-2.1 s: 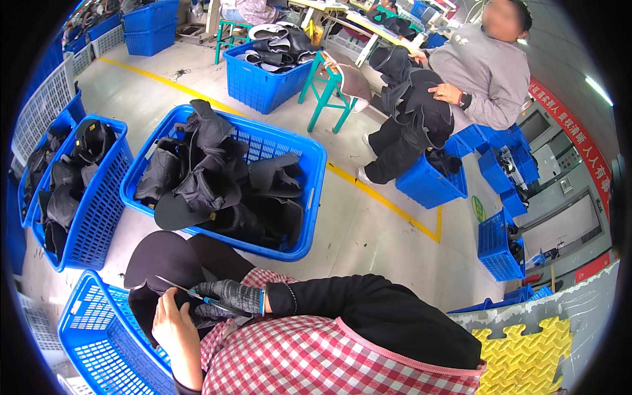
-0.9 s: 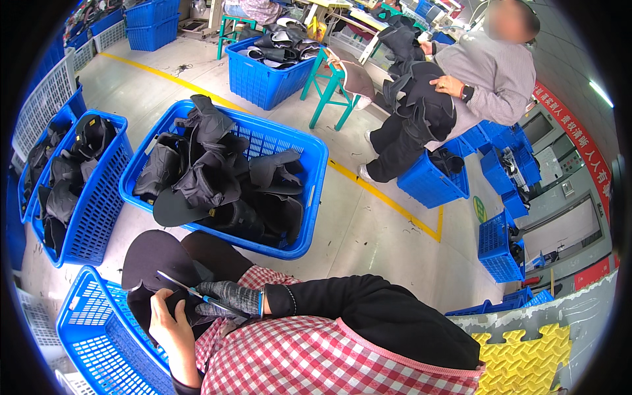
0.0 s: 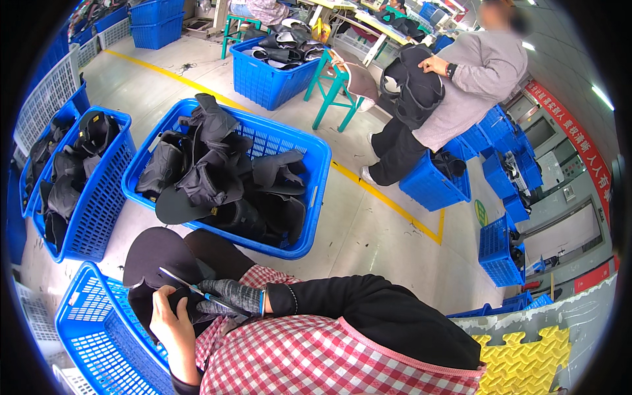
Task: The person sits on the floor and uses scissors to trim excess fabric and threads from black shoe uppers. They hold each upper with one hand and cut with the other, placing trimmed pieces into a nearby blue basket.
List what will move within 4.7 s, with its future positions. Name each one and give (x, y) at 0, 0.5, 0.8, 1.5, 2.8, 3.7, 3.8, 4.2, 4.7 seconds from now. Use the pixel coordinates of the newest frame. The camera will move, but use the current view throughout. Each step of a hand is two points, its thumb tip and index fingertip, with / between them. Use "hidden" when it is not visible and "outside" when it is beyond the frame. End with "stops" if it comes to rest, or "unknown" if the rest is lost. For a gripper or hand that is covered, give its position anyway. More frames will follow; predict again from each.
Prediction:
blue-handled scissors: (205, 295) (223, 278) (227, 264) stops
left hand: (182, 301)/(171, 292) (182, 289)/(172, 281) (180, 286)/(169, 278) (181, 284)/(169, 277) (174, 275)/(169, 282) (167, 288)/(167, 298) stops
right hand: (201, 306)/(192, 297) (215, 283)/(207, 283) (227, 271)/(216, 274) stops

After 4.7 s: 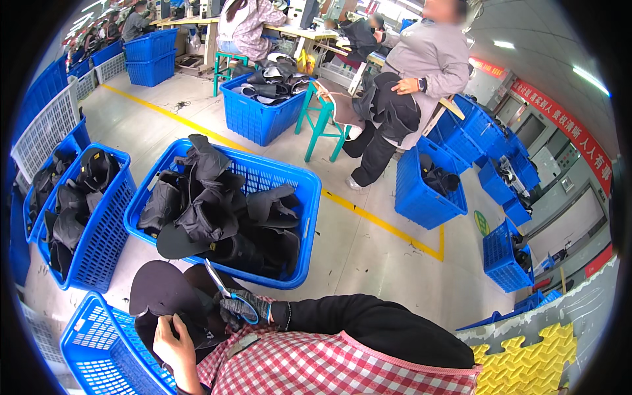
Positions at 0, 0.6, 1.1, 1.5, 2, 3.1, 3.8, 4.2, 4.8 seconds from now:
blue-handled scissors: (229, 294) (236, 297) (225, 307) (219, 304) (219, 297) (203, 288) (200, 277) (206, 271) (210, 294)
black shoe upper: (171, 304) (172, 311) (169, 314) (167, 313) (167, 312) (131, 318) (140, 324) (144, 312) (144, 309)
left hand: (174, 317)/(174, 323) (183, 322)/(178, 320) (176, 317)/(177, 312) (176, 315)/(176, 312) (177, 317)/(177, 312) (94, 324)/(94, 315) (145, 360)/(134, 350) (141, 353)/(136, 345) (150, 341)/(138, 331)
right hand: (223, 302)/(217, 301) (231, 301)/(220, 300) (227, 311)/(218, 315) (221, 309)/(213, 313) (231, 309)/(215, 302) (210, 300)/(200, 294) (200, 266)/(187, 279) (202, 279)/(187, 276) (205, 302)/(185, 292)

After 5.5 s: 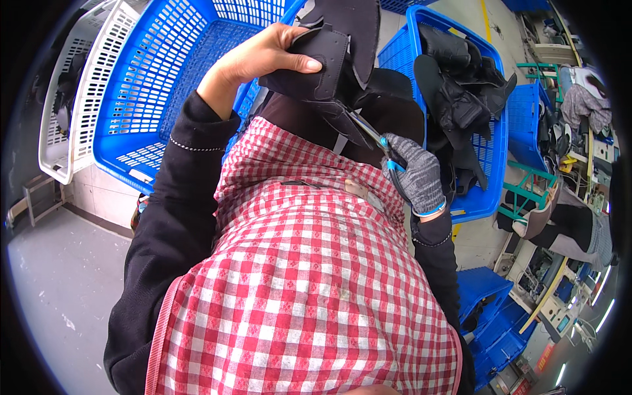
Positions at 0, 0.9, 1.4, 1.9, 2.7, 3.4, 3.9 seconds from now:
blue-handled scissors: (384, 146) (373, 147) (371, 146) (392, 143) (425, 114) (433, 119) (495, 156)
black shoe upper: (331, 67) (325, 67) (323, 64) (320, 62) (281, 78) (291, 84) (180, 58)
black shoe upper: (454, 102) (454, 102) (454, 102) (454, 102) (454, 102) (454, 102) (471, 106)
left hand: (317, 71)/(323, 54) (311, 76)/(320, 59) (311, 79)/(319, 64) (307, 72)/(313, 60) (208, 58)/(228, 31) (216, 70)/(227, 51) (143, 51)/(143, 45)
right hand: (384, 159)/(386, 137) (374, 160)/(375, 135) (374, 160)/(374, 134) (388, 149)/(388, 133) (375, 124)/(397, 96) (391, 117)/(389, 95) (491, 137)/(490, 137)

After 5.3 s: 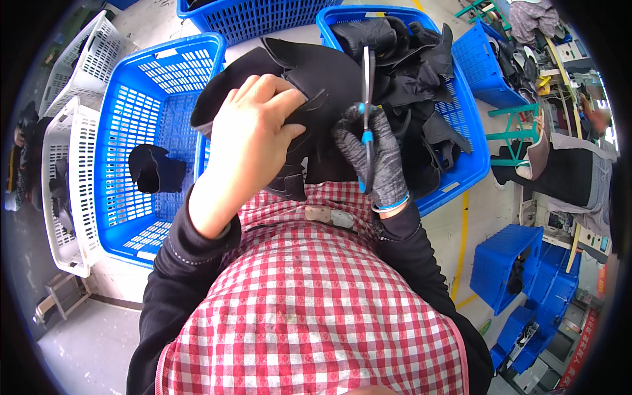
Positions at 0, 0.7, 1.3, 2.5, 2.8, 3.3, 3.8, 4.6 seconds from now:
blue-handled scissors: (366, 118) (349, 158) (358, 154) (347, 164) (351, 165) (357, 166) (400, 140) (365, 133)
black shoe upper: (291, 107) (313, 105) (300, 116) (298, 123) (298, 123) (300, 125) (299, 113) (296, 119)
left hand: (297, 121)/(300, 97) (288, 125)/(294, 98) (309, 133)/(311, 120) (307, 141)/(305, 127) (307, 144)/(304, 131) (306, 145)/(305, 134) (298, 114)/(299, 106) (291, 109)/(280, 71)
right hand: (340, 141)/(349, 108) (339, 174)/(336, 149) (363, 155)/(343, 151) (345, 176)/(331, 166) (353, 175)/(338, 164) (356, 174)/(343, 161) (396, 139)/(372, 137) (337, 159)/(344, 127)

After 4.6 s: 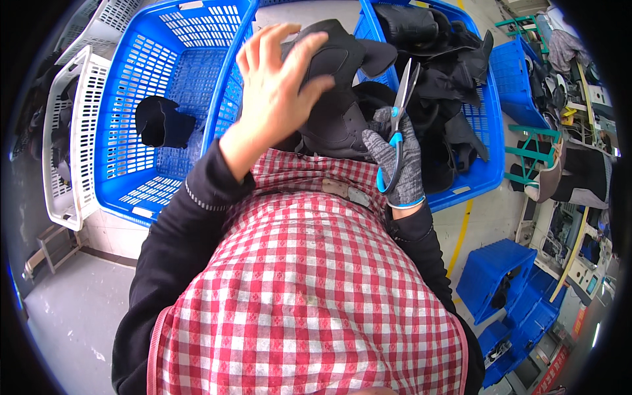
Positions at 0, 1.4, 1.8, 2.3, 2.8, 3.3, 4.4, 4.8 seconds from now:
blue-handled scissors: (397, 120) (379, 160) (378, 160) (400, 117) (392, 162) (375, 164) (377, 155) (374, 151)
black shoe upper: (334, 91) (335, 101) (335, 101) (333, 121) (337, 118) stops
left hand: (325, 80)/(322, 37) (330, 117)/(320, 58) (329, 115)/(314, 56) (350, 88)/(350, 62) (318, 137)/(331, 76) (315, 139)/(325, 72) stops
right hand: (363, 141)/(376, 109) (369, 165)/(369, 141) (367, 164)/(369, 144) (379, 126)/(388, 102) (399, 148)/(383, 150) (372, 172)/(361, 170) (379, 167)/(366, 157) (372, 164)/(362, 155)

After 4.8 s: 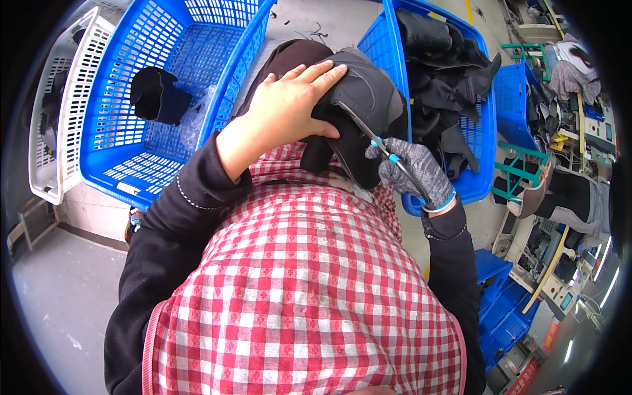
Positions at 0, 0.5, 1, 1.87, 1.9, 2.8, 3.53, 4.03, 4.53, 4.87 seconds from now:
blue-handled scissors: (383, 149) (385, 152) (384, 150) (390, 154) (390, 154) (376, 153) (372, 151) (365, 158) (419, 121) (413, 129)
black shoe upper: (354, 109) (358, 105) (359, 107) (360, 110) (360, 110) (355, 117) (353, 118) (352, 120) (365, 95) (362, 104)
left hand: (328, 129)/(345, 67) (333, 123)/(339, 78) unknown
right hand: (380, 161)/(370, 152) (380, 172)/(373, 154) (384, 163)/(374, 158) (393, 149)/(379, 159) (393, 150)/(379, 160) (381, 157)/(366, 163) (379, 148)/(360, 156) (364, 176)/(356, 156) (407, 130)/(411, 112) (418, 128)/(402, 122)

